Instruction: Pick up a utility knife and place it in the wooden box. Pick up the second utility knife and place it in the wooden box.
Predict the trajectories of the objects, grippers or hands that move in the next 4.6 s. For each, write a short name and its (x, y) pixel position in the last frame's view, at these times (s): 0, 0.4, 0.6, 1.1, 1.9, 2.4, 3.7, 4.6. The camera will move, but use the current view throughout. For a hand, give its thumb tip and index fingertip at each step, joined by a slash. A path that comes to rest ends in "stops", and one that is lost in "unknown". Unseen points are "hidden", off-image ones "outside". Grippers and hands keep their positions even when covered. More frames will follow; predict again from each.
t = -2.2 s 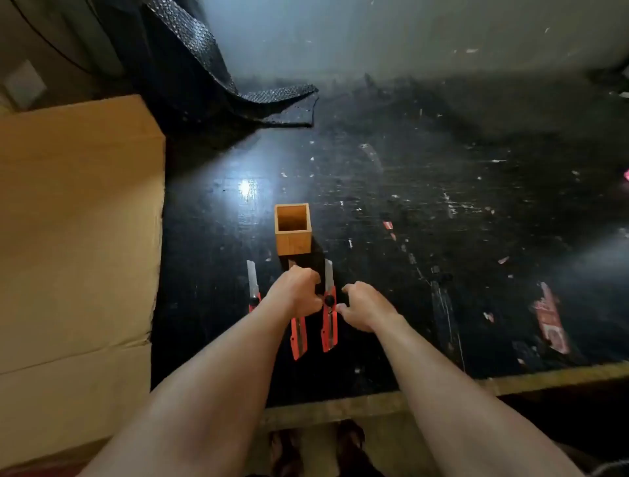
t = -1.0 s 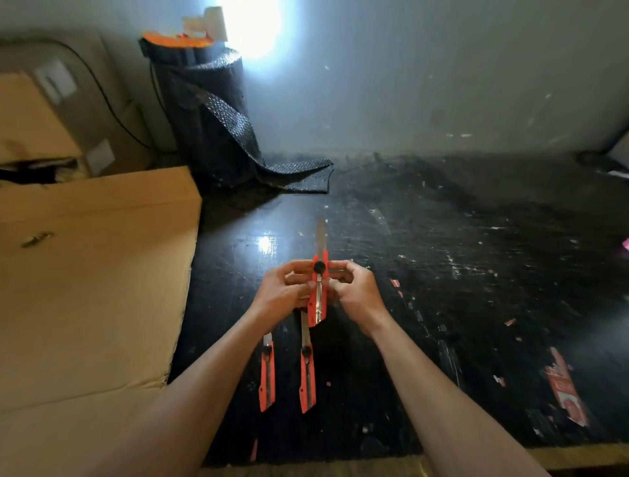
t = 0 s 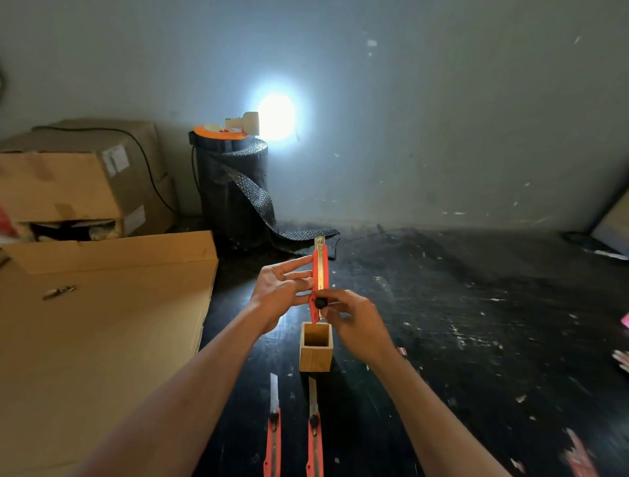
red utility knife: (320, 278) (322, 272) (323, 270) (324, 265) (330, 282) (325, 306) (310, 331) (310, 331)
red utility knife: (314, 440) (314, 440) (314, 440) (314, 440) (314, 440) (314, 440) (315, 440) (324, 382)
left hand: (313, 282)/(315, 260) (313, 275)/(314, 252) (314, 272)/(316, 250) (316, 269)/(316, 246) (313, 290)/(314, 276) (320, 342)/(313, 320) (309, 420)/(310, 408) (316, 383)/(325, 367)
right hand: (322, 307)/(316, 292) (322, 304)/(318, 290) (315, 298)/(323, 284) (322, 296)/(318, 282) (334, 289)/(332, 275) (326, 311)/(325, 310) (320, 416)/(318, 406) (329, 373)/(331, 358)

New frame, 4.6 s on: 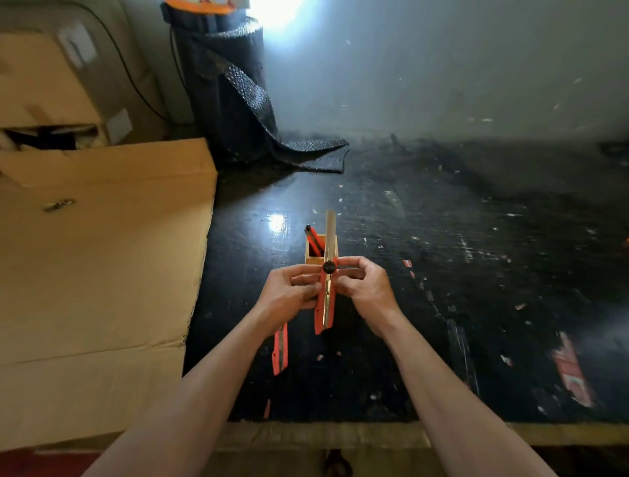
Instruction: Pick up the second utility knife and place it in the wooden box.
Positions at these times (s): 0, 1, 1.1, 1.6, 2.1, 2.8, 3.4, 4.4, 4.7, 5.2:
red utility knife: (326, 287) (329, 232) (330, 227) (334, 195) (332, 187) (335, 183) (340, 179) (333, 214) (327, 232) (329, 240)
left hand: (319, 288)/(328, 274) (319, 228)/(326, 211) (320, 224)/(325, 206) (322, 199)/(330, 178) (320, 189)/(327, 169) (322, 183)/(328, 162) (328, 186)/(333, 164) (323, 247)/(302, 229) (317, 255)/(311, 237) (316, 254)/(307, 239)
right hand: (332, 279)/(334, 266) (335, 240)/(328, 232) (335, 237)/(328, 230) (338, 227)/(333, 219) (326, 224)/(337, 211) (327, 219)/(337, 207) (331, 216)/(350, 214) (330, 215)/(334, 215) (326, 229)/(326, 228) (336, 231)/(341, 223)

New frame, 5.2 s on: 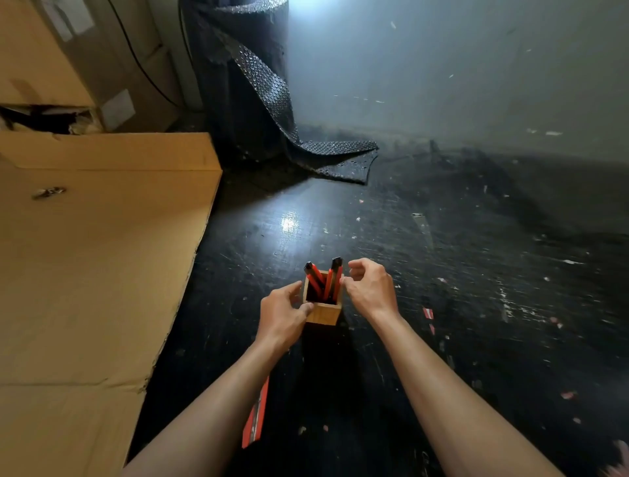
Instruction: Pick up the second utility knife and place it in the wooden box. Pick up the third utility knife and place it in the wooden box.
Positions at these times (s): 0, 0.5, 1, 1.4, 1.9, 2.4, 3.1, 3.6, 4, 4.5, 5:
red utility knife: (257, 411) (257, 411) (255, 405) (274, 368) (328, 307) (325, 293) (332, 268) (339, 263) (340, 257) (341, 261) (342, 266)
left hand: (313, 303)/(305, 280) (256, 366)/(251, 345) (252, 411)/(260, 396) (266, 377)/(273, 360) (309, 322)/(327, 293) (310, 305)/(326, 269) (318, 271)/(330, 227) (326, 273)/(334, 221) (327, 266)/(333, 213) (328, 272)/(335, 224) (327, 281)/(333, 246)
right hand: (342, 276)/(351, 263) (302, 366)/(309, 352) (255, 417)/(257, 409) (276, 389)/(280, 373) (345, 294)/(352, 261) (329, 276)/(323, 272) (320, 316)/(317, 297) (313, 309)/(333, 303) (319, 308)/(335, 302) (322, 307)/(339, 303) (340, 261)/(345, 244)

